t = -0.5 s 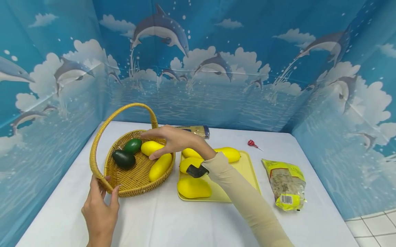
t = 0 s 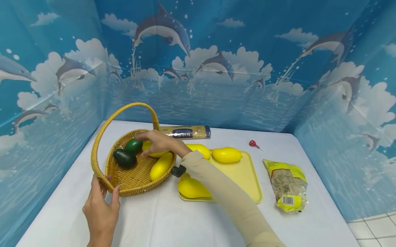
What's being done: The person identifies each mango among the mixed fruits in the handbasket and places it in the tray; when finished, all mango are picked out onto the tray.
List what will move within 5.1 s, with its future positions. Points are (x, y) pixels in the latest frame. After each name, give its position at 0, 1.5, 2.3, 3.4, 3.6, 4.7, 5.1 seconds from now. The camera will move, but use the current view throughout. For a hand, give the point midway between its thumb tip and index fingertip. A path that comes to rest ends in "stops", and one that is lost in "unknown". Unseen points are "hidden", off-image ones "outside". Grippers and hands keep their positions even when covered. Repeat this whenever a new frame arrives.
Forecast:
yellow mango: (154, 150) (152, 154) (151, 146) (190, 145) (202, 147) (230, 161) (230, 164)
right hand: (144, 147) (152, 155) (151, 146) (194, 145) (207, 145) (235, 160) (236, 162)

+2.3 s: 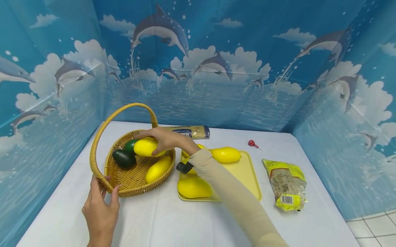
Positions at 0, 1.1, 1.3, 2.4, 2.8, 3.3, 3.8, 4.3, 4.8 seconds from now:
yellow mango: (149, 147) (188, 145) (200, 147) (228, 161) (228, 164) (227, 166) stops
right hand: (150, 146) (192, 145) (205, 145) (234, 160) (234, 162) stops

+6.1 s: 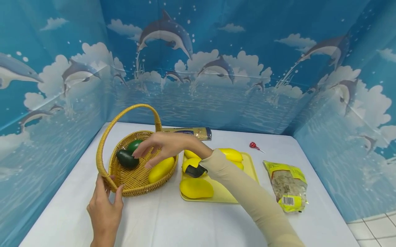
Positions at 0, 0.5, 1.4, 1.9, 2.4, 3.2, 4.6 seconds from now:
yellow mango: (161, 169) (161, 169) (162, 169) (162, 169) (156, 164) (176, 155) (228, 183)
right hand: (147, 162) (142, 164) (151, 173) (156, 175) (149, 168) (174, 157) (226, 183)

